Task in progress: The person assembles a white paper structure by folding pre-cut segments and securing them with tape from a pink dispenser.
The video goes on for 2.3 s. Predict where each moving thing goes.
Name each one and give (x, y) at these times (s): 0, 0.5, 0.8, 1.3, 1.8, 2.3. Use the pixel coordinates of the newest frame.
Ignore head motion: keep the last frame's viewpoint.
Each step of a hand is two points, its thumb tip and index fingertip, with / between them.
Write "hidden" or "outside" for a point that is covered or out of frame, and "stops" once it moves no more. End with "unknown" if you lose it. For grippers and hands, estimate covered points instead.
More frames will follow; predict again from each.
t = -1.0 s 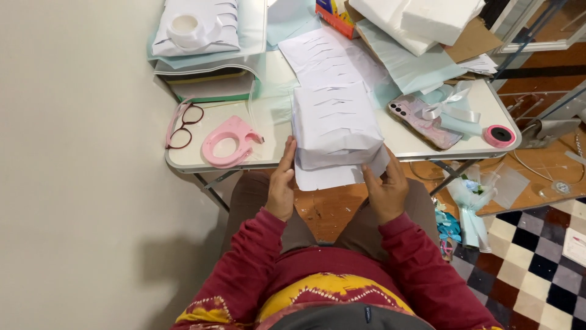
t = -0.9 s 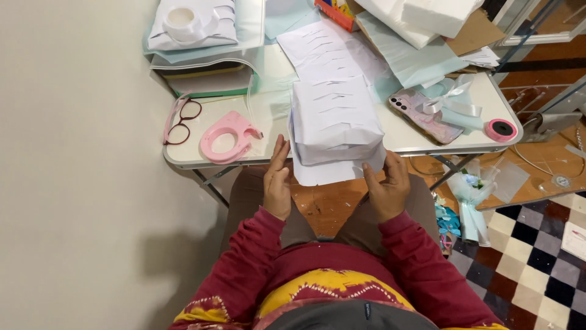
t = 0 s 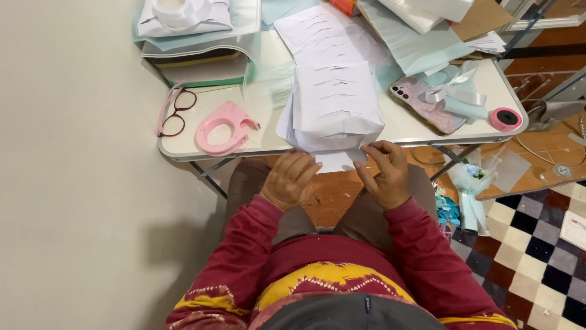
left hand: (308, 172)/(322, 164) (323, 170)/(289, 147) (308, 166)/(315, 147) (310, 163)/(322, 149) (308, 155)/(319, 146) (310, 159)/(288, 134)
right hand: (357, 160)/(365, 147) (348, 169)/(360, 148) (360, 159)/(360, 147) (361, 158)/(356, 151) (360, 148)/(362, 145) (363, 158)/(372, 148)

